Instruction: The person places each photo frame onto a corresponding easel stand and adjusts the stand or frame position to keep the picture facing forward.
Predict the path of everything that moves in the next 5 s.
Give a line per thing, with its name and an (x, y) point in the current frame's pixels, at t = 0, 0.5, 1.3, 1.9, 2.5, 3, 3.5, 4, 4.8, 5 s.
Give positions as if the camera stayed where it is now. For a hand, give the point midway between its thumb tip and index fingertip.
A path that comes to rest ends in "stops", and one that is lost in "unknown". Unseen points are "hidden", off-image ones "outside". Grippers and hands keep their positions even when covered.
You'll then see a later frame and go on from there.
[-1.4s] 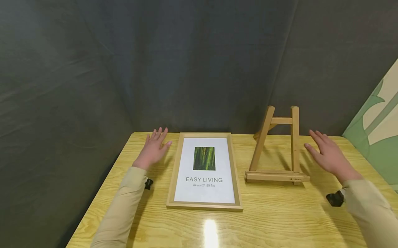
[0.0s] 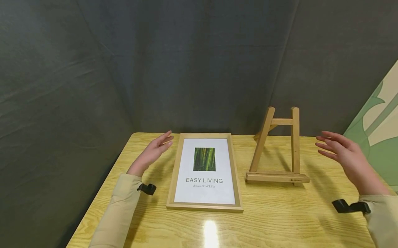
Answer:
left hand: (177, 137) (178, 139) (183, 138) (185, 140) (183, 142) (181, 145) (179, 147) stops
right hand: (327, 136) (323, 134) (299, 132) (264, 139) (250, 145) (242, 150) (241, 150) stops

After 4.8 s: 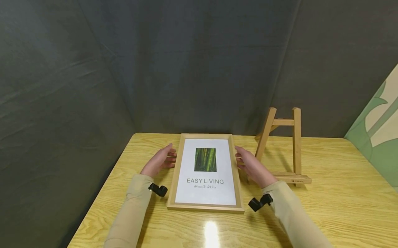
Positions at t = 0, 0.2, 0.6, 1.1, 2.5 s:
wooden photo frame with bamboo picture: (205, 170) (205, 170) (205, 170) (205, 170) (204, 160)

